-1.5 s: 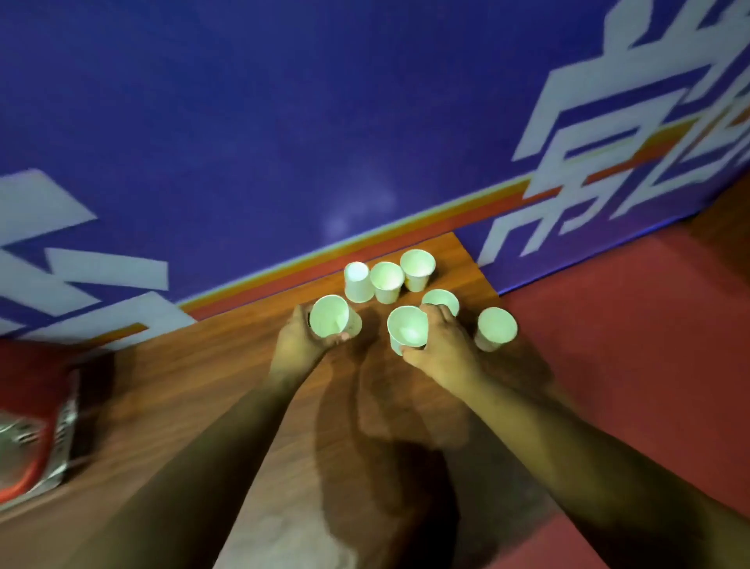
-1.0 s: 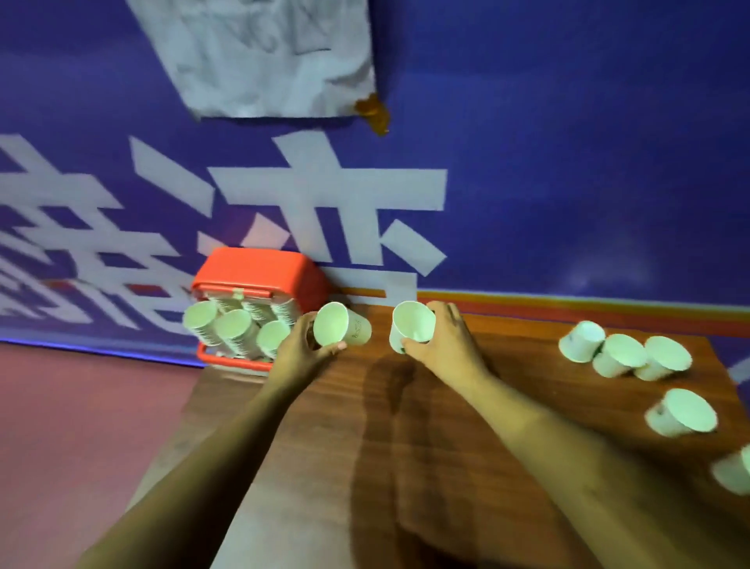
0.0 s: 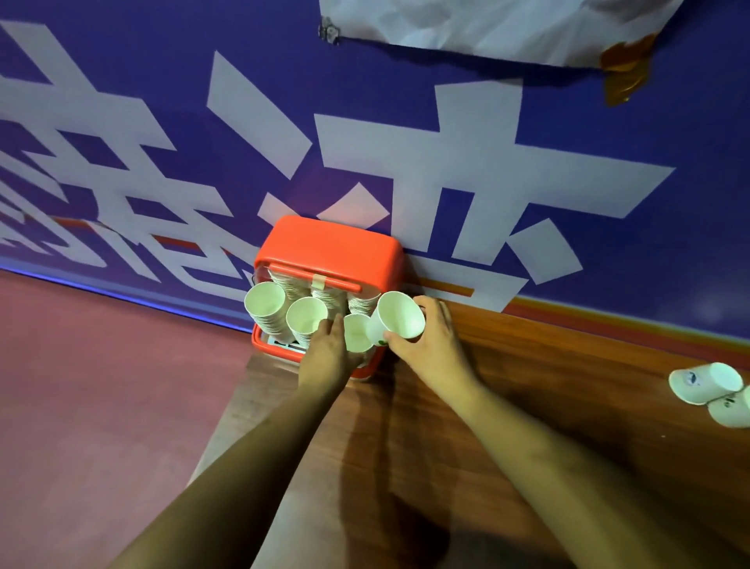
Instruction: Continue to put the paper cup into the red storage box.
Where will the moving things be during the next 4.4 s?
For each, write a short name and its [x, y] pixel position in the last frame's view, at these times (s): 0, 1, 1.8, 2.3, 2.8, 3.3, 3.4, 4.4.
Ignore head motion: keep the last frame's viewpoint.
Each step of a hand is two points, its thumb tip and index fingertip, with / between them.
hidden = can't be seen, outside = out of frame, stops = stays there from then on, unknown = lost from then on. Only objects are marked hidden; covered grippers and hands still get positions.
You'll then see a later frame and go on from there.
white paper cup: [395, 318] [354, 332] stops
white paper cup with blue logo: [704, 382] [704, 382] [704, 382] [704, 382] [704, 382] [695, 379] [685, 377] [620, 332]
white paper cup: outside outside outside outside outside outside outside [726, 392]
left hand: [369, 359]/[342, 319] [325, 350]/[285, 320] [320, 343]/[294, 319] [359, 384]/[344, 378] [698, 418]/[662, 385] outside/[740, 361] [731, 407]/[733, 358] [679, 363]/[652, 341]
right hand: [385, 335]/[412, 297] [345, 350]/[370, 310] [348, 352]/[372, 311] [458, 362]/[479, 335] outside outside outside outside

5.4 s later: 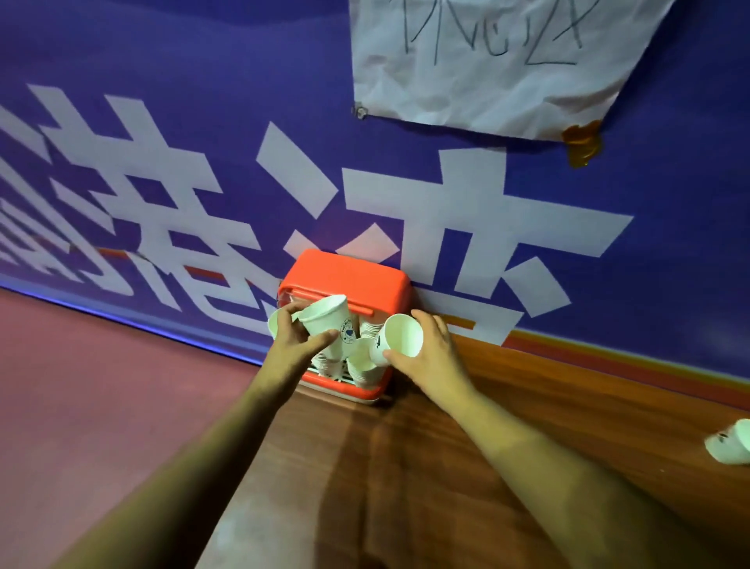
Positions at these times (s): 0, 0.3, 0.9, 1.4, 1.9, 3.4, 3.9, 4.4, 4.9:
white paper cup with blue logo: [327, 321] [316, 322] [318, 325] [361, 340] [365, 348] hidden hidden hidden [357, 351]
white paper cup: [397, 339] [367, 343] [358, 345] hidden hidden hidden hidden hidden hidden
white paper cup: [731, 440] [731, 440] [731, 440] [731, 440] [731, 440] [731, 440] [729, 438] [726, 435] [636, 372]
white paper cup with yellow mark: outside outside outside outside outside outside outside outside [700, 388]
left hand: [337, 332]/[314, 309] [324, 332]/[305, 304] [324, 330]/[309, 308] [363, 357]/[352, 316] [362, 362]/[350, 326] [736, 455]/[707, 413] unknown
right hand: [385, 355]/[413, 312] [355, 363]/[378, 322] [352, 369]/[367, 323] [365, 348]/[373, 325] [369, 355]/[373, 332] outside unknown

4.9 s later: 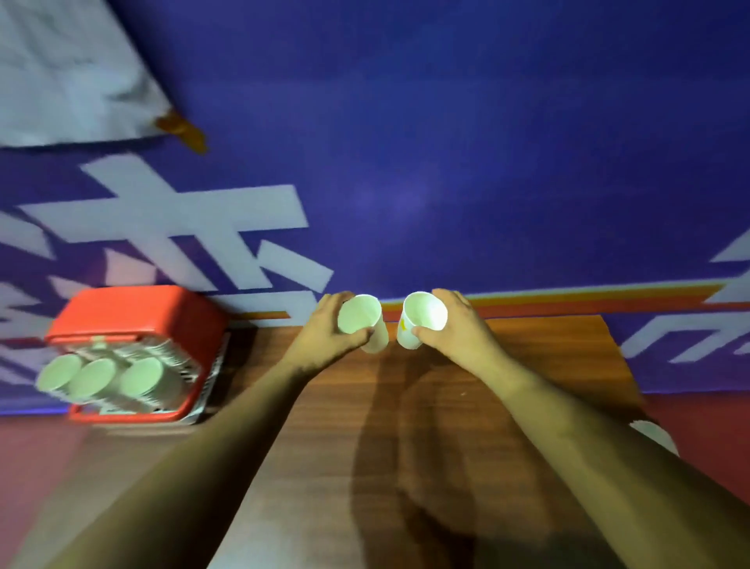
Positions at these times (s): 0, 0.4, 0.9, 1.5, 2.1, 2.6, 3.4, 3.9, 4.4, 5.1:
white paper cup: [363, 321] [121, 376] [115, 371] [78, 380] [98, 380] [92, 380] [99, 380] stops
white paper cup with yellow mark: [421, 318] [224, 348] [165, 349] [109, 358] [120, 379] [134, 376] stops
white paper cup: [654, 438] [654, 438] [654, 438] [654, 438] [654, 438] [654, 438] [654, 438] [654, 438] [638, 432] [280, 414]
left hand: [375, 329]/[359, 302] [131, 378]/[125, 349] [129, 383]/[104, 354] [95, 390]/[77, 364] [92, 394]/[77, 374] [77, 396]/[73, 376] [384, 396]/[381, 376] [604, 434]/[595, 415] [622, 447]/[617, 411] [267, 427]/[274, 386]
right hand: [414, 332]/[431, 295] [210, 363]/[230, 317] [146, 363]/[175, 314] [93, 378]/[104, 338] [100, 398]/[127, 351] [111, 395]/[146, 352] [503, 411]/[531, 381] [664, 493]/[708, 451] [632, 455]/[642, 423] [280, 427]/[293, 375]

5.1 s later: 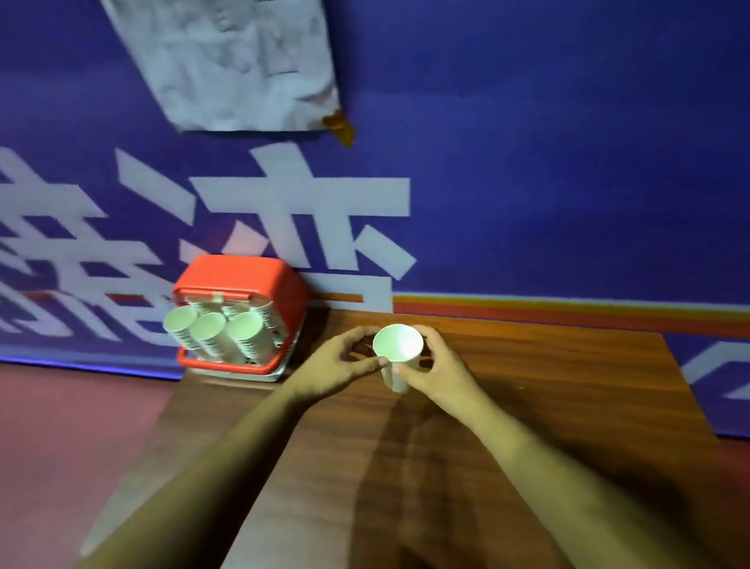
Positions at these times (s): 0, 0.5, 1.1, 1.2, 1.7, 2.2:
white paper cup: [397, 354] [246, 325] [232, 320] [236, 321] [244, 327] [249, 328]
left hand: [390, 361]/[389, 335] [200, 327]/[193, 314] [199, 335]/[177, 308] [195, 329]/[175, 309] [201, 337]/[197, 310] [212, 351]/[210, 316]
right hand: [393, 368]/[404, 329] [235, 333]/[257, 302] [222, 335]/[244, 306] [225, 337]/[248, 310] [230, 341]/[260, 314] [231, 346]/[263, 320]

